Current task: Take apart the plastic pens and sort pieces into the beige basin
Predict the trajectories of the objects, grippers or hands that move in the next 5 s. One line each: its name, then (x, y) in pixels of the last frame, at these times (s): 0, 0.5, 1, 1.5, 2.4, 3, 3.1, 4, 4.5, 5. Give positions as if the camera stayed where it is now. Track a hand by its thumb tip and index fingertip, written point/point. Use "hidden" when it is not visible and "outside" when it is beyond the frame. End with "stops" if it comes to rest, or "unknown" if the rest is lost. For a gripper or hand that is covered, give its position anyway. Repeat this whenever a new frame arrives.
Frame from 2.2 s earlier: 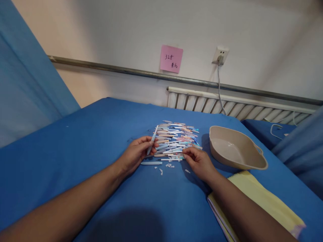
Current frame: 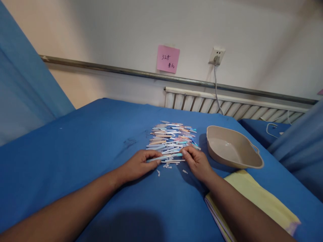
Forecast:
light blue pen barrel: (156, 159) (158, 163) (158, 163) (161, 163) (162, 161) (163, 163) (164, 164) (161, 158) stops
turquoise pen grip section: (178, 155) (177, 161) (178, 163) (179, 162) (180, 161) (178, 162) (177, 162) (169, 151) (170, 154) (171, 154)
brown pen topper: hidden hidden hidden hidden hidden hidden hidden hidden (188, 160) (186, 152)
left hand: (162, 163)/(166, 162) (163, 165)/(168, 167) (164, 161)/(167, 160) (163, 157)/(161, 158) (164, 160)/(162, 154) (165, 162)/(164, 164) (166, 164)/(163, 166) (165, 160)/(163, 159) stops
right hand: (183, 152)/(182, 157) (176, 162)/(174, 161) (175, 165)/(172, 164) (176, 164)/(173, 164) (177, 162)/(175, 162) (174, 164)/(173, 164) (173, 164)/(172, 164) (190, 155)/(192, 159) (192, 167)/(192, 165) (187, 153)/(185, 153)

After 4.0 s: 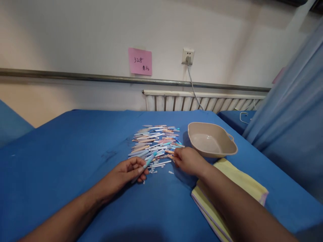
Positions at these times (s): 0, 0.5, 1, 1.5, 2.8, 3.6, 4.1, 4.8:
turquoise pen grip section: (151, 159) (153, 161) (154, 161) stops
brown pen topper: hidden (174, 163) (168, 156) (166, 158) (166, 159) (165, 159) (167, 153) (164, 157)
left hand: (147, 169)/(146, 168) (147, 171)/(145, 169) (147, 170)/(145, 168) (147, 171)/(146, 171) (147, 172)/(147, 173) (147, 171)/(149, 170) (147, 169)/(150, 169) (150, 173)/(151, 172)
right hand: (175, 157)/(177, 161) (178, 169)/(178, 167) (169, 157)/(168, 156) (168, 160)/(164, 161) (163, 158)/(169, 160) (163, 153)/(168, 159) (170, 148)/(166, 153) (164, 153)/(165, 159)

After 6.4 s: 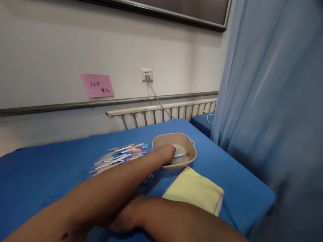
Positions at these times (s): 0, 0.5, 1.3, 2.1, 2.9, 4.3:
light blue pen barrel: (176, 156) (175, 163) stops
turquoise pen grip section: (182, 155) (183, 162) stops
brown pen topper: (188, 154) (189, 161) stops
light blue pen barrel: (73, 228) (73, 228) (73, 228) (73, 228) (75, 234) (63, 218)
thin white pen refill: hidden hidden (112, 208) (109, 211) (109, 210) (109, 194)
left hand: (170, 161)/(173, 158) (172, 156)/(172, 150) (76, 202)/(83, 196) (75, 233)/(83, 227) (70, 239)/(83, 230) (71, 214)/(75, 211)
right hand: (99, 224)/(82, 223) (99, 226)/(92, 220) (123, 185)/(127, 190) (127, 204)/(121, 208) (125, 209)/(121, 212) (117, 204)/(115, 202)

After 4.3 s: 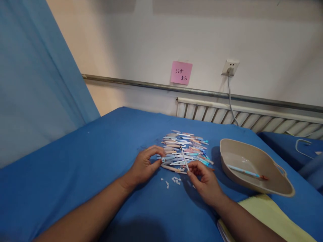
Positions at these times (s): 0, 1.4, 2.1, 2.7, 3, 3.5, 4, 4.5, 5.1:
light blue pen barrel: (164, 159) (161, 149) (162, 155) (173, 173) (179, 179) (178, 171) (166, 163) (166, 157) (164, 154)
thin white pen refill: (185, 161) (181, 163) (176, 166) (184, 172) (187, 175) (188, 169) (179, 171) stops
left hand: (164, 159)/(165, 158) (160, 152)/(164, 149) (161, 156)/(168, 153) (176, 177)/(182, 174) (183, 182)/(184, 187) (180, 174)/(179, 173) (174, 169)/(172, 166) (172, 159)/(169, 162) (168, 153)/(166, 157)
right hand: (189, 172)/(187, 170) (188, 174)/(186, 174) (187, 175)/(184, 176) (192, 170)/(194, 173) (190, 168)/(193, 173) (195, 163)/(197, 168) (184, 175)/(184, 177) (184, 176)/(182, 178) (184, 175)/(181, 173)

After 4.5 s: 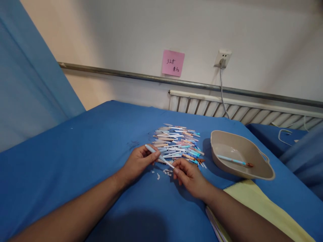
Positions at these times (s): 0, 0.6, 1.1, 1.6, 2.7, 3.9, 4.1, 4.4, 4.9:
light blue pen barrel: (153, 151) (151, 148) (153, 150) (152, 150) (151, 159) (161, 168) (167, 179) (174, 190) (171, 170)
thin white pen refill: (168, 163) (169, 163) (170, 163) (169, 165) (167, 161) (174, 172) (180, 181) (182, 190) (180, 166)
left hand: (161, 153)/(158, 156) (157, 147)/(155, 151) (160, 150)/(158, 152) (159, 149)/(158, 152) (155, 164)/(155, 164) (171, 173)/(168, 170) (176, 184)/(173, 181) (179, 194)/(177, 200) (172, 174)/(174, 176)
right hand: (173, 169)/(172, 171) (174, 168)/(171, 166) (175, 171)/(166, 161) (175, 172)/(167, 163) (177, 166)/(171, 160) (178, 164)/(176, 171) (178, 163)/(173, 168) (181, 171)/(168, 168) (195, 147)/(192, 152)

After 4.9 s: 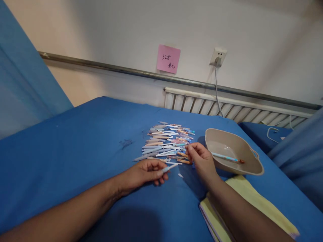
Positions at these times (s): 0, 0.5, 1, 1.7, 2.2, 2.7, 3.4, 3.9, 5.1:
light blue pen barrel: (166, 169) (155, 162) (157, 161) (161, 168) (158, 171) (159, 163) (159, 162) (161, 164) (163, 174)
thin white pen refill: (175, 165) (165, 152) (168, 155) hidden hidden hidden hidden hidden hidden
peach pen grip section: (184, 161) (182, 163) (181, 155) (177, 164) (176, 168) (179, 164) (180, 163) (179, 165) (178, 169)
left hand: (167, 174)/(168, 175) (161, 161)/(162, 161) (162, 162)/(162, 160) (165, 170)/(169, 169) (166, 174)/(168, 171) (164, 165)/(160, 163) (164, 164)/(163, 159) (164, 163)/(162, 168) (167, 176)/(168, 175)
right hand: (190, 146)/(187, 151) (186, 163)/(183, 163) (185, 154)/(181, 156) (177, 164)/(173, 166) (173, 172)/(169, 171) (176, 166)/(172, 165) (176, 166)/(172, 164) (175, 167)/(173, 166) (172, 173)/(173, 170)

